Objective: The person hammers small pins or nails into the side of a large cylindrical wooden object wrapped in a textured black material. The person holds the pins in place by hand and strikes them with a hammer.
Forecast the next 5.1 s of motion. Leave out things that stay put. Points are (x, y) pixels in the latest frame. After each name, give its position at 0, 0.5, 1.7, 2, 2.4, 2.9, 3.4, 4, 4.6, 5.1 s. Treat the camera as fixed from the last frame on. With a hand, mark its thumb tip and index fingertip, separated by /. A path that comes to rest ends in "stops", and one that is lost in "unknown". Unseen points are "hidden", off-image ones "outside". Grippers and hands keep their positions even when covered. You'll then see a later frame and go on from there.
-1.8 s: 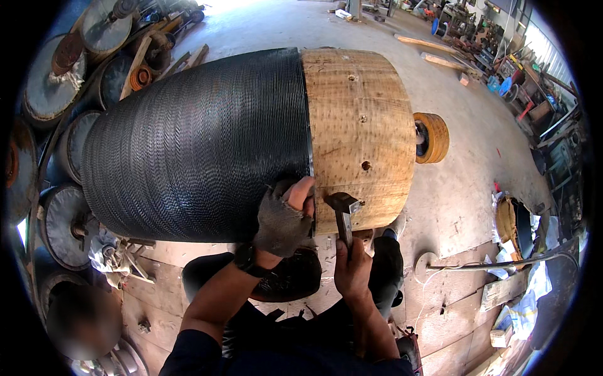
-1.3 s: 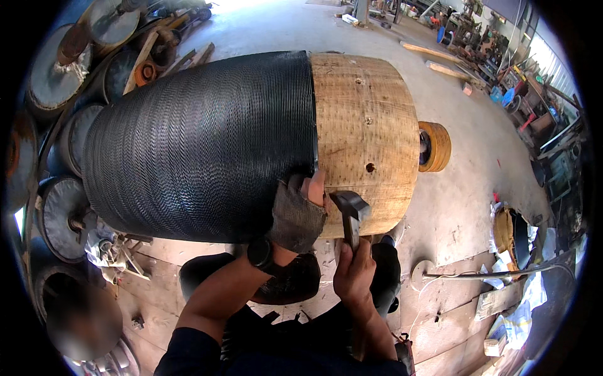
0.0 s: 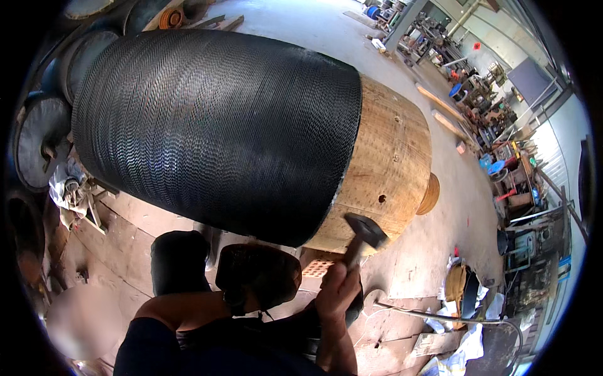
hammer: (361, 239) (378, 259) (346, 238) (338, 238) (337, 236) (338, 231) (342, 230) (374, 265) (360, 242) (378, 264)
left hand: (287, 280)/(288, 274) (287, 275)/(294, 268) (296, 165)/(315, 151) (290, 154)/(315, 143) (312, 220)/(331, 197) (323, 212)/(346, 182) (329, 210)/(344, 178) (284, 286)/(282, 280) (287, 284)/(286, 279) (284, 279)/(287, 273)
right hand: (342, 264)/(338, 268) (345, 258)/(343, 260) (330, 264)/(334, 257) (328, 258)/(333, 258) (325, 261)/(328, 267) (325, 258)/(330, 259) (332, 256)/(339, 253) (340, 263)/(340, 264) (340, 262)/(336, 266) (340, 257)/(341, 263)

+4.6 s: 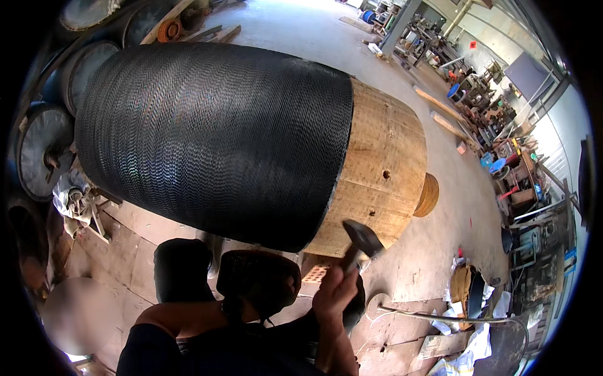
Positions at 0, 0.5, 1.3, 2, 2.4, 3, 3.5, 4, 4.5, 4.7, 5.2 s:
hammer: (359, 245) (377, 267) (343, 232) (353, 232) (350, 236) (335, 245) (331, 243) (338, 247) (334, 248) (346, 260) (341, 245)
left hand: (289, 289)/(288, 284) (285, 285)/(288, 278) (286, 285)/(290, 280) (296, 274)/(298, 259) (291, 178)/(312, 165) (307, 223)/(325, 211) (311, 229)/(327, 207) (321, 227)/(333, 201) (280, 287)/(284, 276) (278, 289)/(280, 281) (279, 285)/(281, 276)
right hand: (340, 266)/(336, 271) (339, 261)/(341, 267) (336, 258)/(340, 259) (337, 260)/(341, 257) (337, 262)/(340, 258) (322, 271)/(329, 271) (320, 270)/(325, 271) (327, 272)/(334, 269) (328, 272)/(328, 273) (328, 269)/(331, 269) (332, 267)/(333, 273)

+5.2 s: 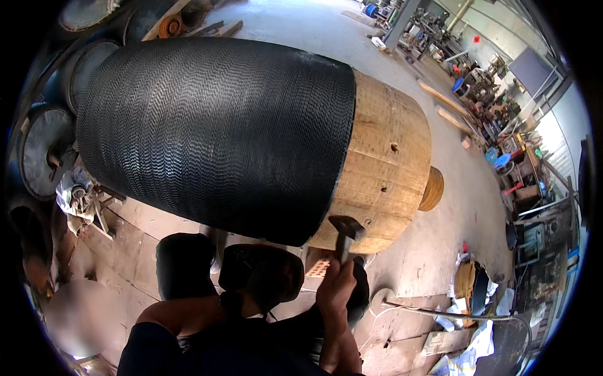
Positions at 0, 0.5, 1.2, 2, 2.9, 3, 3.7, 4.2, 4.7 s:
hammer: (345, 235) (366, 251) (348, 244) (351, 237) (338, 235) (338, 235) (338, 226) (349, 231) (346, 221)
left hand: (283, 276)/(285, 266) (286, 276)/(285, 268) (292, 264)/(290, 256) (301, 169)/(314, 156) (314, 219)/(327, 204) (314, 217)/(328, 201) (323, 206)/(340, 185) (327, 207)/(342, 178) (295, 277)/(299, 263)
right hand: (337, 257)/(337, 263) (345, 268)/(342, 269) (337, 266)/(338, 266) (335, 255)/(338, 256) (329, 260)/(332, 264) (328, 259)/(331, 264) (327, 255)/(331, 256) (336, 253)/(341, 251) (338, 252)/(340, 251)

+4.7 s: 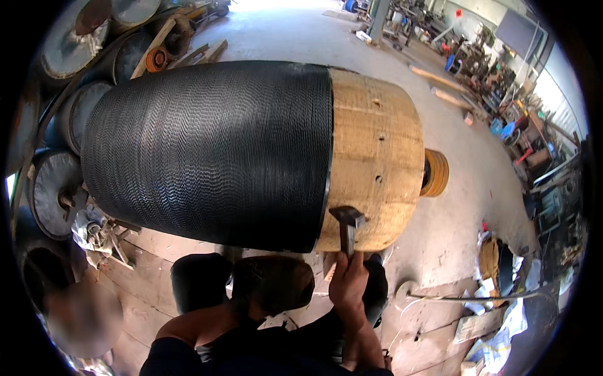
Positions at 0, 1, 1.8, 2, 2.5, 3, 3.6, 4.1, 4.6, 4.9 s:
hammer: (348, 225) (350, 224) (354, 229) (374, 241) (361, 233) (343, 238) (344, 233) (373, 249) (346, 226) (355, 228)
left hand: (306, 286)/(308, 273) (305, 283)/(306, 275) (310, 287)/(310, 279) (306, 264)/(311, 249) (283, 184)/(298, 169) (313, 223)/(321, 204) (324, 216)/(330, 188) (317, 248)/(321, 222) (296, 296)/(303, 286) (299, 290)/(302, 280)
right hand: (344, 256)/(347, 256) (346, 252)/(348, 257) (346, 256)/(349, 259) (348, 255)/(352, 256) (344, 260)/(349, 254) (335, 265)/(340, 269) (336, 260)/(342, 258) (343, 261)/(352, 258) (342, 255)/(344, 256) (346, 257)/(345, 259)

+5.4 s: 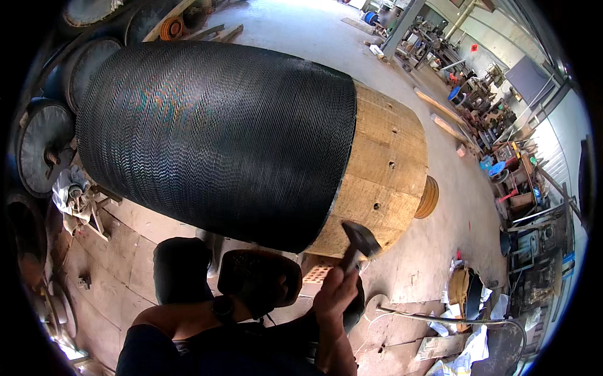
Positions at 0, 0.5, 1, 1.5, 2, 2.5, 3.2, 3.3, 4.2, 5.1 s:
hammer: (358, 245) (374, 265) (355, 240) (339, 237) (336, 241) (340, 237) (355, 246) (362, 256) (343, 232) (361, 254)
left hand: (284, 289)/(284, 281) (286, 286)/(288, 276) (295, 196)/(312, 178) (286, 167)/(306, 159) (313, 226)/(329, 209) (322, 217)/(339, 195) (321, 243)/(336, 213) (314, 252)/(326, 226) (280, 289)/(281, 282) (283, 254)/(290, 243)
right hand: (343, 269)/(338, 272) (339, 265)/(343, 263) (338, 263)/(340, 261) (330, 256)/(334, 259) (325, 267)/(329, 269) (327, 264)/(331, 264) (338, 271)/(345, 261) (338, 270)/(345, 262) (334, 258)/(335, 261) (339, 271)/(342, 271)

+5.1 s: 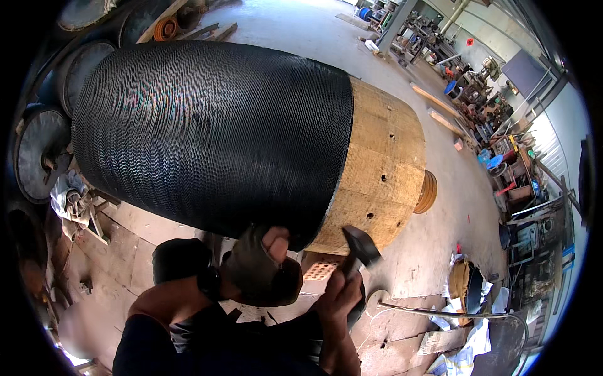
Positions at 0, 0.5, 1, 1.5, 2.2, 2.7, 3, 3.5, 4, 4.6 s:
hammer: (359, 251) (342, 228) (329, 239) (332, 239) (333, 231) (364, 261) (356, 257) (337, 230) (353, 236) (346, 231)
left hand: (281, 254)/(288, 242) (277, 178)/(296, 163) (274, 159)/(297, 145) (314, 224)/(325, 200) (325, 216)/(337, 185) (320, 250)/(328, 220) (283, 290)/(289, 281) (275, 293)/(279, 287) (283, 289)/(291, 278) (283, 184)/(300, 173)
right hand: (338, 269)/(340, 269) (340, 259)/(341, 259) (320, 262)/(329, 261) (322, 266)/(329, 267) (326, 260)/(335, 255) (343, 268)/(344, 262) (335, 267)/(341, 262) (334, 257)/(338, 254) (340, 261)/(340, 262) (335, 260)/(335, 262)

